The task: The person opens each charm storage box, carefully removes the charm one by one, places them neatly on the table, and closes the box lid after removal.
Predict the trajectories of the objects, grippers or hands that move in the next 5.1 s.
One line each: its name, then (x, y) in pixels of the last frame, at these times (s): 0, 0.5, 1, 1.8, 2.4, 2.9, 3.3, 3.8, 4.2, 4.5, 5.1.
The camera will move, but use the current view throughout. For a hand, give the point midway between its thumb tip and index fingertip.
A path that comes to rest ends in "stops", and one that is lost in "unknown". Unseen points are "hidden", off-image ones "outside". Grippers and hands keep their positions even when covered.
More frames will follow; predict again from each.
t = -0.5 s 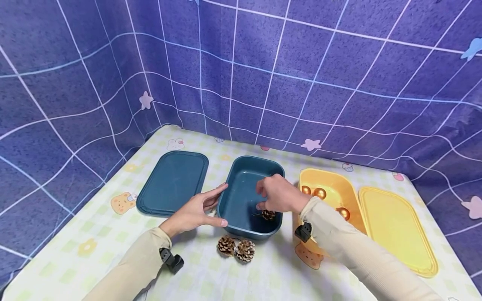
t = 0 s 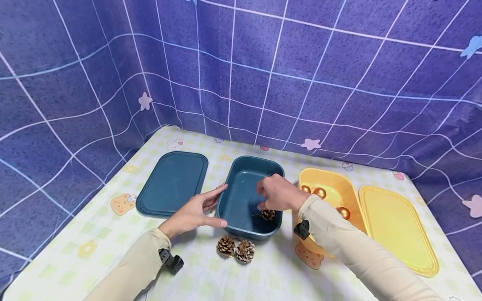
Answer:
brown pine cone charm: (268, 214) (268, 217) (264, 213) (259, 211) (263, 212) (266, 214) (269, 220) (272, 229) (275, 235) (276, 244) (271, 258)
right hand: (254, 203) (258, 211) (262, 210) (257, 211) (257, 210) (258, 214) (261, 221) (261, 231) (265, 237) (266, 246) (261, 260)

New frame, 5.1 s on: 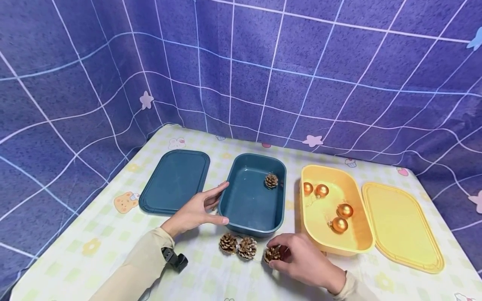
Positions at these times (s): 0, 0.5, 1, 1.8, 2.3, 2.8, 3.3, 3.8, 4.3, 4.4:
right hand: (263, 257) (259, 253) (261, 256) (263, 255) (273, 251) (270, 213) (262, 171) (258, 163) (255, 175) (257, 176)

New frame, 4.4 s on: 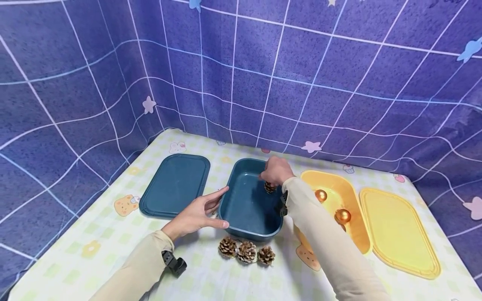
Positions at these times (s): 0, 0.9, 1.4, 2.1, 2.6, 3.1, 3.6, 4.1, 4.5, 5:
brown pine cone charm: (270, 187) (269, 190) (266, 190) (261, 184) (255, 185) (262, 196) (274, 216) (280, 233) (283, 251) (288, 260)
right hand: (257, 180) (260, 187) (260, 184) (254, 183) (246, 186) (254, 197) (266, 215) (273, 234) (275, 251) (279, 259)

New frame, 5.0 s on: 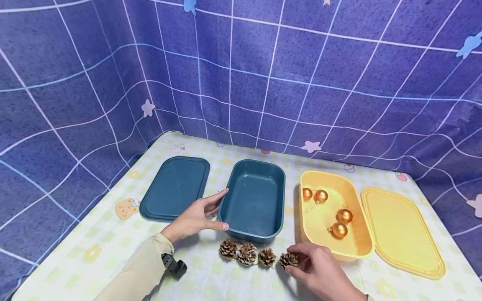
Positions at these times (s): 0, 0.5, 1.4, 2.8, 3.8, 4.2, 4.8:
right hand: (280, 261) (278, 263) (278, 258) (295, 256) (334, 225) (336, 230) (330, 228)

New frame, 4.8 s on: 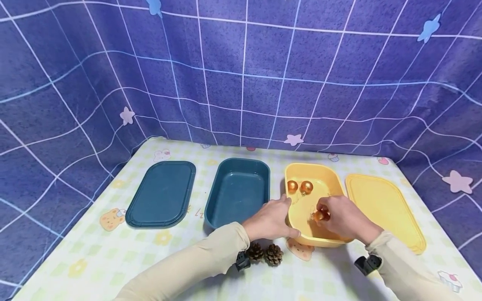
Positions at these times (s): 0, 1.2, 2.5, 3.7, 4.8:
shiny gold ball ornament: (322, 216) (304, 262) (291, 259) stops
right hand: (313, 219) (294, 263) (283, 257) (293, 221) (287, 182)

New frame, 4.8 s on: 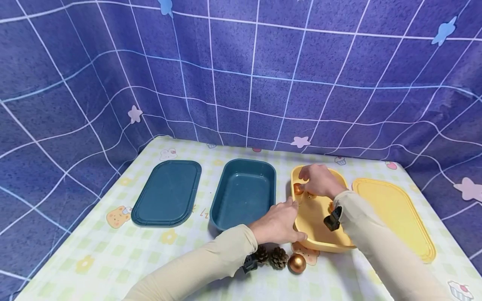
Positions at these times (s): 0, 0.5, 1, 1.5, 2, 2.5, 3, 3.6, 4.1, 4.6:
shiny gold ball ornament: (298, 189) (298, 188) (298, 186) (298, 187) (303, 187) (306, 195) (317, 206) (324, 252) (318, 272) (318, 269)
right hand: (294, 184) (293, 188) (293, 190) (295, 188) (298, 188) (299, 197) (309, 207) (317, 253) (310, 273) (309, 271)

